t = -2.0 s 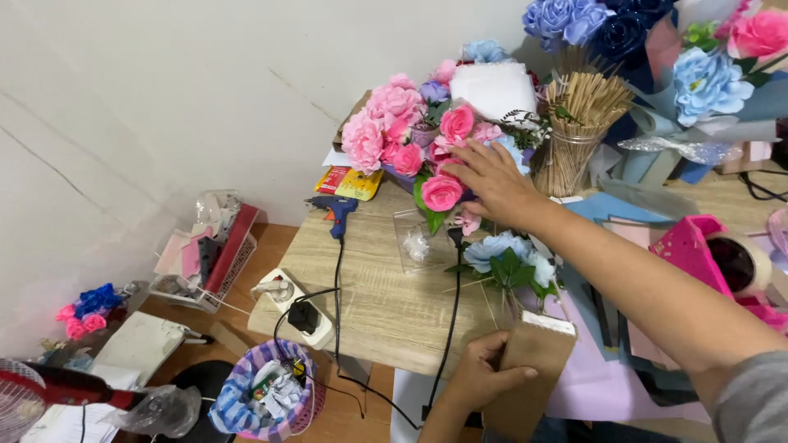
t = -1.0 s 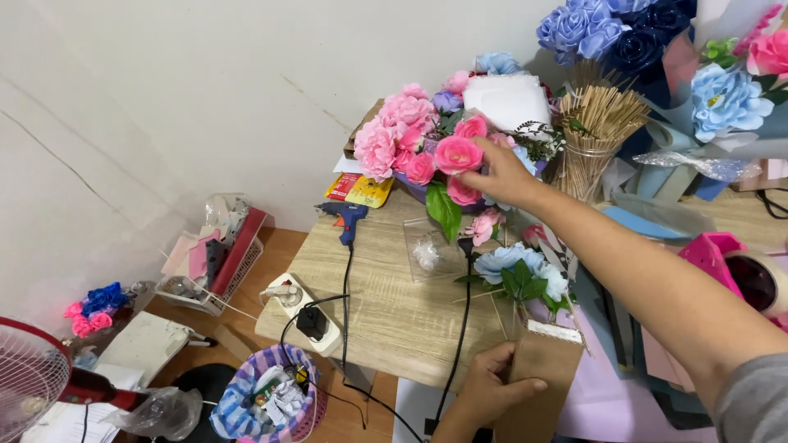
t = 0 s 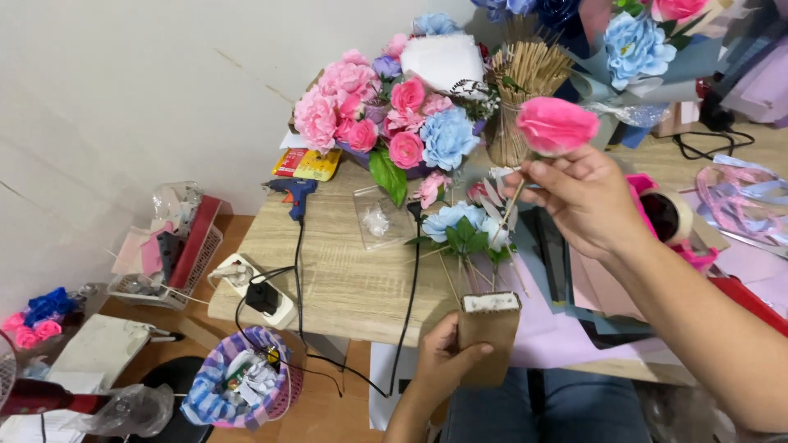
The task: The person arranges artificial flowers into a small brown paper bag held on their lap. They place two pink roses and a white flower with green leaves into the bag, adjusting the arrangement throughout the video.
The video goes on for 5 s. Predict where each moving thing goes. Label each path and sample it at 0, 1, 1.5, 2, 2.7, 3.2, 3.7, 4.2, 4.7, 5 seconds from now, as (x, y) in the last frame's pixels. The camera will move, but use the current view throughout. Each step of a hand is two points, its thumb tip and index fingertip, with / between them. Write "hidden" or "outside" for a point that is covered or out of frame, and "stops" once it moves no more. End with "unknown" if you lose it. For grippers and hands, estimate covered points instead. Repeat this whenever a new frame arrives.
brown cardboard holder with foam core: (488, 338) (554, 400) (552, 399) (551, 409) (533, 419) (491, 393) (479, 384) (503, 403) outside outside
pink artificial rose: (557, 127) (707, 337) (632, 351) (589, 371) (555, 384) (491, 338) (476, 337) (499, 349) (555, 366) (570, 390)
pink artificial rose: (478, 191) (478, 191) (478, 191) (478, 191) (478, 191) (478, 191) (481, 194) (529, 107) (595, 315) (602, 363)
left hand: (490, 343)/(470, 343) (551, 422)/(545, 389) (550, 423)/(543, 395) (557, 424)/(546, 401) (539, 427)/(531, 409) (495, 402)/(484, 374) (485, 398)/(474, 376) (509, 415)/(492, 398) outside/(562, 416) outside/(580, 423)
right hand: (534, 170)/(530, 158) (652, 381)/(642, 330) (598, 389)/(617, 334) (582, 394)/(575, 342) (552, 412)/(536, 362) (545, 344)/(497, 270) (483, 210)/(494, 199) (538, 120)/(535, 113) (631, 346)/(618, 336) (653, 401)/(676, 333)

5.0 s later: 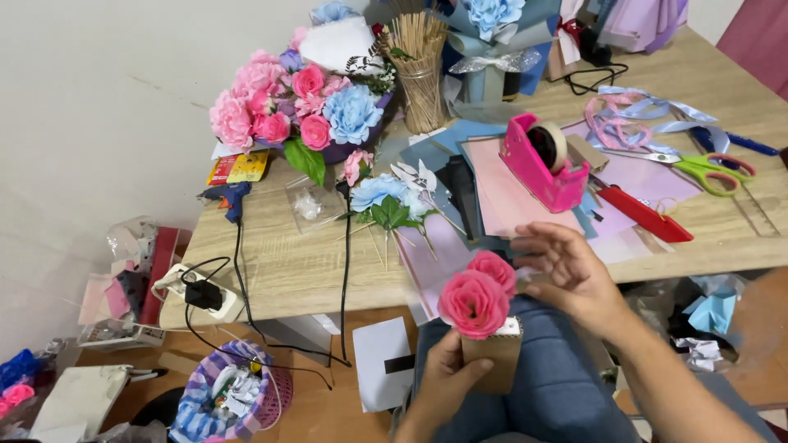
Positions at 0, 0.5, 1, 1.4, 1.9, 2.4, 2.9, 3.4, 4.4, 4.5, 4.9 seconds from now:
brown cardboard holder with foam core: (492, 357) (500, 364) (479, 355) (477, 355) (484, 358) (489, 360) (494, 371) (491, 377) (487, 382) (485, 381) (485, 373)
pink artificial rose: (474, 304) (486, 297) (484, 315) (490, 318) (497, 317) (491, 312) (486, 325) (479, 330) (481, 340) (478, 337) (471, 324)
pink artificial rose: (492, 273) (564, 268) (625, 279) (562, 293) (553, 297) (543, 297) (539, 312) (523, 330) (525, 326) (523, 322) (514, 317)
left hand: (491, 361)/(486, 329) (499, 363)/(497, 333) (486, 356)/(480, 330) (485, 358)/(480, 332) (488, 362)/(483, 340) (491, 364)/(483, 336) (494, 344)/(492, 319) (487, 343)/(490, 329) (483, 342)/(488, 334) (473, 342)/(482, 338) (478, 336)/(483, 322)
right hand: (526, 290)/(532, 230) (536, 299)/(524, 297) (559, 297)/(560, 291) (531, 321)/(540, 289) (535, 320)/(539, 321) (527, 322)/(526, 306) (522, 336)/(524, 324) (519, 344)/(522, 327) (510, 342)/(513, 338) (507, 339)/(507, 331) (500, 337)/(496, 319)

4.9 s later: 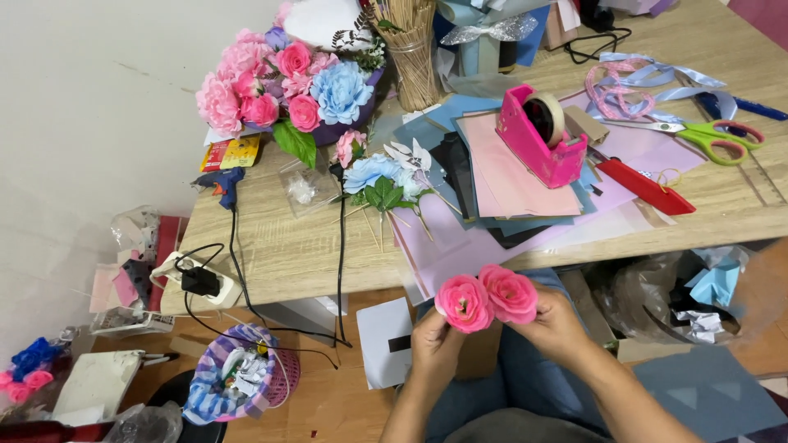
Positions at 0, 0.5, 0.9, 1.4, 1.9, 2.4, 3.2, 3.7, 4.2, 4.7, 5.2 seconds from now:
brown cardboard holder with foam core: (479, 352) (475, 359) (462, 370) (453, 372) (460, 353) (458, 353) (458, 352) (461, 354) stops
pink artificial rose: (464, 304) (460, 313) (447, 330) (441, 333) (439, 304) (444, 298) (443, 295) stops
pink artificial rose: (508, 294) (507, 308) (496, 325) (488, 328) (486, 305) (490, 300) stops
dark green leaf sprig: (383, 194) (383, 194) (383, 194) (381, 195) (471, 228) (475, 242) (467, 240) (469, 249) (466, 251) (462, 246) (465, 255)
left hand: (471, 316)/(476, 301) (483, 338)/(475, 318) (468, 347)/(465, 326) (457, 351)/(456, 326) (457, 337)/(454, 318) (459, 334)/(456, 312) (458, 331)/(453, 309) (461, 328)/(456, 306) (461, 329)/(457, 311) (459, 324)/(454, 301) (463, 326)/(460, 311)
right hand: (495, 315)/(491, 297) (496, 342)/(490, 327) (393, 245)/(400, 249) (381, 231)/(390, 239) (458, 270)/(469, 272) (462, 283)/(470, 286) (453, 290)/(457, 287) (458, 288)/(458, 281) (457, 293)/(456, 283) (465, 304)/(483, 297) (466, 314)/(466, 294)

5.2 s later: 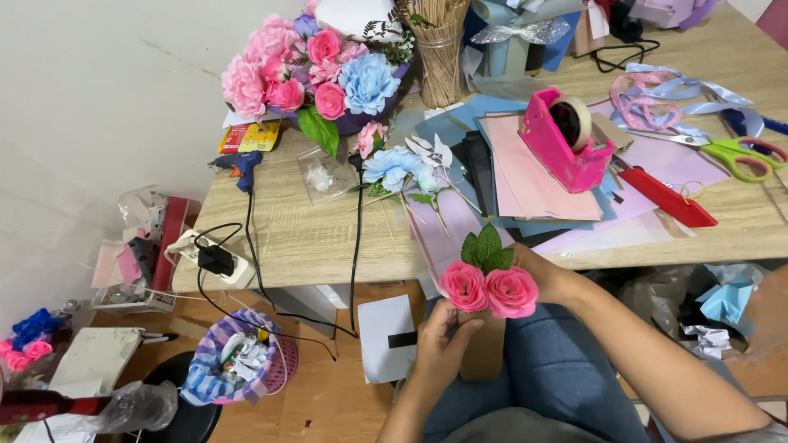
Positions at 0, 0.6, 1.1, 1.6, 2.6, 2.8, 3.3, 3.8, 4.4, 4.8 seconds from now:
brown cardboard holder with foam core: (481, 347) (480, 346) (481, 346) (481, 344) (460, 351) (454, 352) (455, 353) (460, 350) (468, 335) (474, 334)
pink artificial rose: (464, 285) (456, 279) (459, 284) (460, 281) (455, 310) (453, 311) (444, 308) (445, 303) (445, 272) (451, 268)
pink artificial rose: (511, 292) (504, 284) (509, 289) (508, 285) (508, 316) (505, 317) (494, 313) (496, 307) (492, 275) (498, 271)
dark green leaf sprig: (486, 250) (475, 246) (478, 249) (477, 247) (476, 274) (474, 276) (463, 272) (466, 267) (461, 239) (469, 235)
light green leaf sprig: (424, 198) (424, 198) (424, 198) (424, 198) (421, 195) (434, 181) (454, 148) (455, 153) (506, 201) (497, 230)
left hand: (479, 321)/(477, 306) (475, 318)/(469, 292) (479, 321)/(472, 293) (478, 319)/(472, 294) (474, 337)/(461, 303) (473, 335)/(459, 298) (463, 331)/(451, 295) (463, 328)/(451, 291) (466, 311)/(465, 285) (472, 309)/(472, 281)
right hand: (483, 309)/(483, 289) (478, 291)/(484, 289) (480, 296)/(493, 295) (480, 302)/(494, 297) (429, 215)/(440, 207) (445, 195)/(449, 191) (465, 169)/(474, 155) (463, 167)/(468, 166) (489, 231)/(490, 226) (488, 261)/(488, 252)

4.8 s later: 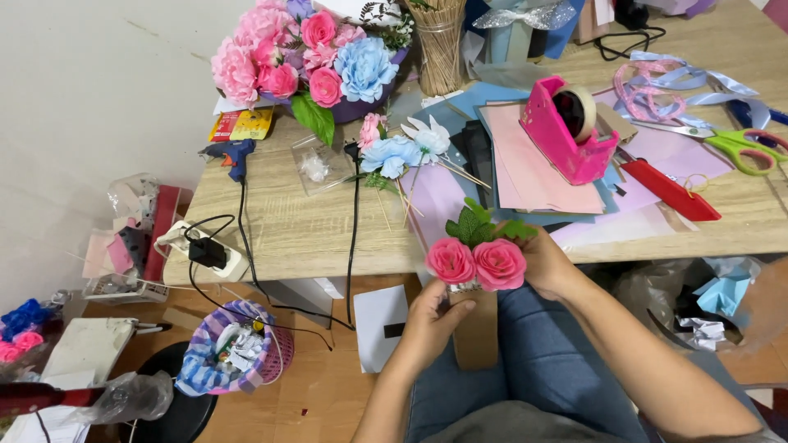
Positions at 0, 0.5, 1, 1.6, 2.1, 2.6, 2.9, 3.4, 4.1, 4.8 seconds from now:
pink artificial rose: (451, 261) (452, 263) (452, 263) (459, 265) (439, 247) (445, 247) (449, 247) (447, 251) (443, 257) (440, 261)
pink artificial rose: (499, 265) (502, 271) (502, 268) (511, 278) (487, 252) (494, 262) (498, 260) (499, 260) (498, 265) (496, 268)
dark green leaf sprig: (469, 228) (469, 231) (470, 230) (479, 235) (456, 218) (470, 221) (472, 220) (468, 223) (464, 228) (461, 232)
light green leaf sprig: (497, 223) (504, 238) (500, 239) (501, 247) (483, 258) (463, 271) (467, 272) (467, 274) (466, 281) (467, 287)
left hand: (472, 304)/(471, 275) (471, 303)/(472, 276) (471, 305)/(469, 289) (472, 308)/(467, 302) (461, 295)/(447, 273) (467, 280)/(466, 277) (478, 272)/(469, 272) (483, 282)/(469, 279) (486, 289)/(467, 294) (483, 288)/(462, 291)
right hand: (488, 254)/(488, 245) (486, 269)/(487, 267) (485, 271)/(485, 274) (492, 287)/(505, 284) (485, 280)/(474, 262) (490, 280)/(484, 260) (491, 278)/(488, 259) (491, 278)/(486, 270) (491, 284)/(485, 264) (488, 286)/(482, 274)

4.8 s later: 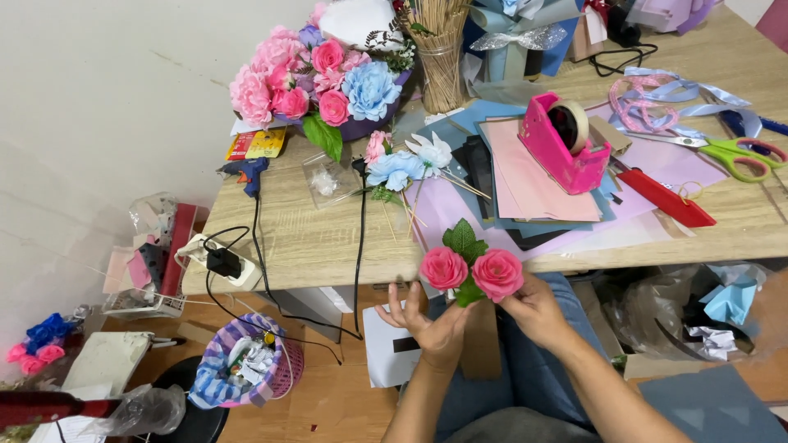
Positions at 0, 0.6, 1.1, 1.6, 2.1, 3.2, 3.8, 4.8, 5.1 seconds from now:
dark green leaf sprig: (463, 240) (463, 237) (471, 236) (480, 240) (473, 236) (466, 234) (469, 239) (464, 244) (474, 240)
light green leaf sprig: (468, 290) (448, 292) (454, 288) (462, 292) (456, 284) (459, 286) (468, 293) (457, 298) (471, 295)
left hand: (485, 293)/(465, 297) (464, 294)/(456, 316) (472, 293)/(465, 301) (476, 299)/(472, 302) (473, 295)/(464, 308) (477, 290)/(470, 308) (477, 302)/(477, 303) (476, 298)/(478, 305) (483, 301)/(480, 303)
right hand: (491, 292)/(485, 280) (487, 290)/(482, 274) (494, 270)/(482, 254) (488, 275)/(482, 270) (484, 283)/(486, 273) (491, 303)/(485, 281) (493, 307)/(490, 289) (494, 312)/(489, 296) (499, 310)/(496, 293)

